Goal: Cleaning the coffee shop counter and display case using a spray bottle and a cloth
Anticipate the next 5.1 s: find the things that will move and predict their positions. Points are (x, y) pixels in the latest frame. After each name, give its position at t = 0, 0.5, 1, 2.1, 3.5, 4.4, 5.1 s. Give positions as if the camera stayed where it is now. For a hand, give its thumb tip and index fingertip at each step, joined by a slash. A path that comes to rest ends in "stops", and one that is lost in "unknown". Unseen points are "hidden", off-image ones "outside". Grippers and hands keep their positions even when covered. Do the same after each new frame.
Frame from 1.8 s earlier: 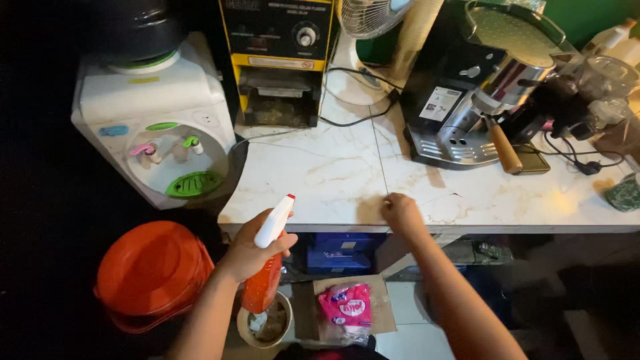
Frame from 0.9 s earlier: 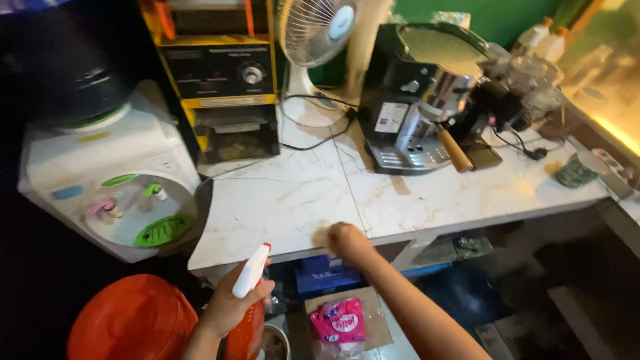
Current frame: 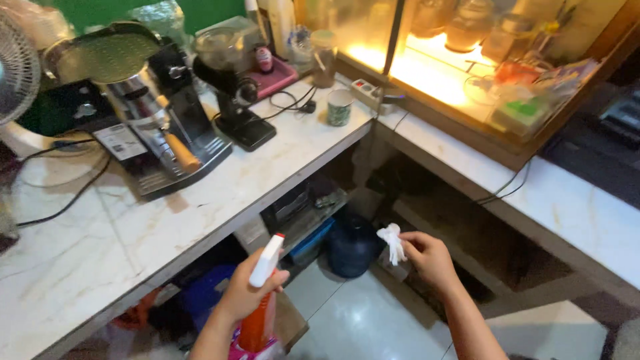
red spray bottle with white nozzle: (260, 298) (321, 253) (277, 230) (255, 220) (295, 237) outside outside
crumpled white wiping tissue: (392, 242) (417, 249) (327, 195) (280, 138) (303, 161) (242, 195) (185, 235)
left hand: (286, 275)/(285, 254) (350, 236)/(346, 222) (294, 212)/(297, 200) (266, 200)/(257, 192) (294, 214)/(277, 210) outside/(189, 352) outside
right hand: (400, 243)/(397, 239) (426, 251)/(421, 247) (336, 193)/(332, 190) (284, 133)/(284, 136) (310, 155)/(309, 162) (248, 189)/(249, 195) (186, 228)/(188, 231)

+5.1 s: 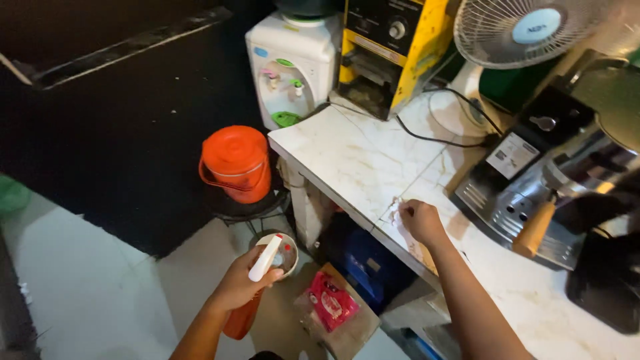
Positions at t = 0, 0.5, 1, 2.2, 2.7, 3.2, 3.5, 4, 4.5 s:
red spray bottle with white nozzle: (251, 290) (247, 267) (187, 246) (203, 220) (195, 201) (205, 184) (203, 183) (197, 180) (200, 192)
crumpled white wiping tissue: (396, 211) (371, 203) (343, 183) (363, 175) (342, 158) (352, 180) (358, 194) (409, 184) (385, 154)
left hand: (281, 272)/(281, 242) (272, 249)/(270, 234) (212, 233)/(218, 216) (226, 206)/(230, 195) (216, 193)/(222, 179) (228, 185)/(238, 172) (223, 182)/(235, 169) (204, 194)/(208, 180) (201, 174)/(214, 191)
right hand: (403, 211)/(400, 212) (383, 206)/(384, 213) (351, 182)/(355, 190) (370, 185)/(364, 185) (339, 162)/(342, 168) (370, 190)/(370, 196) (355, 198)/(356, 204) (409, 187)/(408, 194) (438, 162)/(437, 169)

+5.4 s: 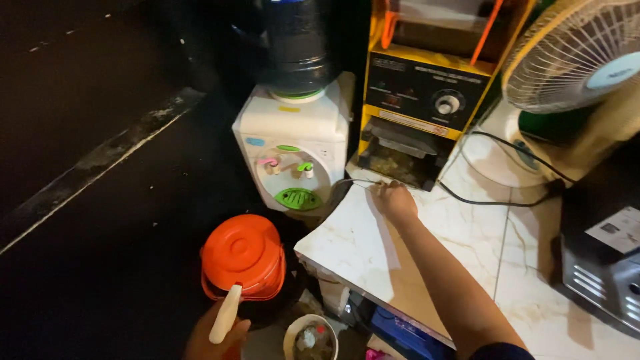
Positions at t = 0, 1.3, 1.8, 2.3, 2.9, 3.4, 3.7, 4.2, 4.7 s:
red spray bottle with white nozzle: (226, 325) (207, 292) (201, 299) (205, 285) (215, 292) (250, 313) (255, 324) (255, 313) (269, 315)
crumpled white wiping tissue: (379, 186) (380, 187) (361, 207) (391, 212) (433, 219) (384, 227) hidden hidden hidden
left hand: (248, 323)/(238, 292) (225, 296)/(223, 273) (216, 305)/(218, 281) (220, 292)/(221, 269) (233, 301)/(233, 277) (271, 324)/(271, 299) (276, 332)/(275, 306) (271, 322)/(272, 293) (290, 321)/(288, 292)
right hand: (375, 186)/(380, 198) (382, 189)/(388, 199) (364, 208)/(367, 216) (390, 214)/(389, 216) (436, 224)/(438, 232) (390, 239)/(385, 239) (447, 224)/(445, 227) (471, 225)/(467, 230) (459, 243)/(448, 257)

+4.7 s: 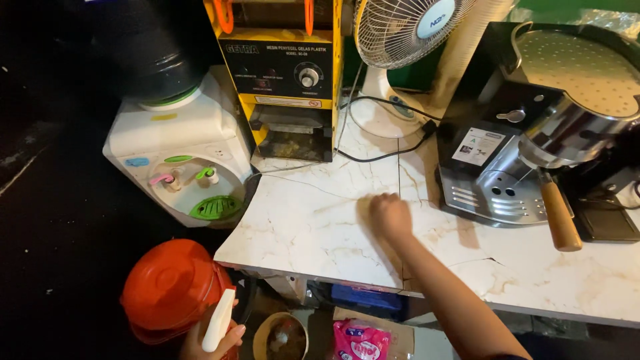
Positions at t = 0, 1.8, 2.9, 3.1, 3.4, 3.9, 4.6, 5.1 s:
red spray bottle with white nozzle: (219, 330) (227, 265) (293, 306) outside outside outside outside outside
crumpled white wiping tissue: hidden (325, 235) outside outside outside outside outside outside
left hand: (242, 328)/(236, 300) (234, 271)/(246, 268) (300, 326)/(317, 307) outside outside outside outside outside
right hand: (383, 199)/(377, 215) (323, 248)/(321, 247) outside outside outside outside outside outside

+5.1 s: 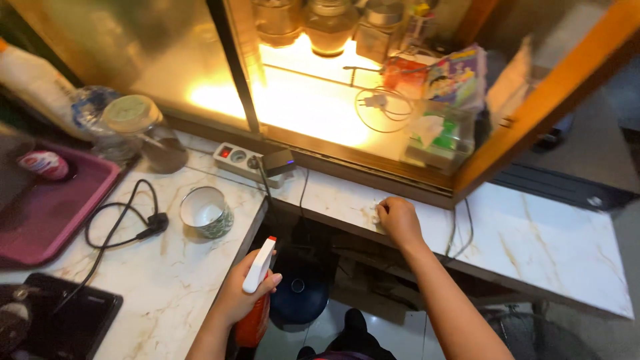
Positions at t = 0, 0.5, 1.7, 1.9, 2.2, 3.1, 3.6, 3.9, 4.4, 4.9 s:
red spray bottle with white nozzle: (256, 293) (274, 287) (252, 319) (249, 320) (261, 310) outside outside outside outside outside
crumpled white wiping tissue: (380, 208) (347, 188) (315, 219) (391, 204) (364, 218) (335, 202) (340, 294) (316, 334) outside outside
left hand: (280, 277)/(277, 254) (296, 268)/(286, 251) (273, 295)/(265, 276) (271, 302)/(265, 280) (285, 293)/(283, 271) (275, 334)/(260, 315) outside outside outside outside
right hand: (378, 207)/(379, 210) (349, 198)/(349, 197) (323, 213)/(320, 215) (391, 208)/(390, 206) (368, 217)/(366, 218) (337, 203)/(337, 207) (341, 289)/(337, 289) unknown

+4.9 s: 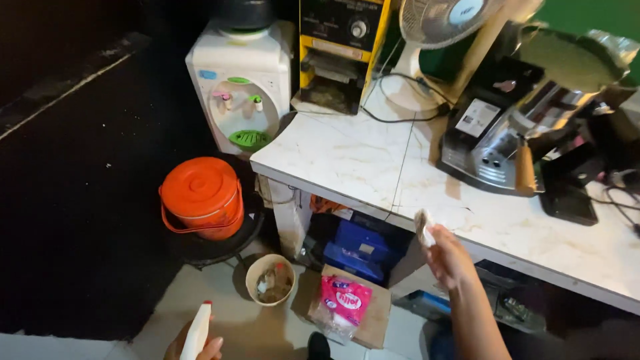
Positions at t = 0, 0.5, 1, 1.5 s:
red spray bottle with white nozzle: (196, 337) (228, 316) (174, 279) (165, 267)
crumpled white wiping tissue: (425, 228) (362, 263) (299, 258) hidden
left hand: (220, 336)/(214, 316) (247, 301)/(241, 280) (197, 262)/(198, 250) (188, 258)/(188, 243)
right hand: (430, 228)/(430, 232) (365, 260)/(358, 255) (303, 267)/(302, 262) (327, 318)/(320, 307)

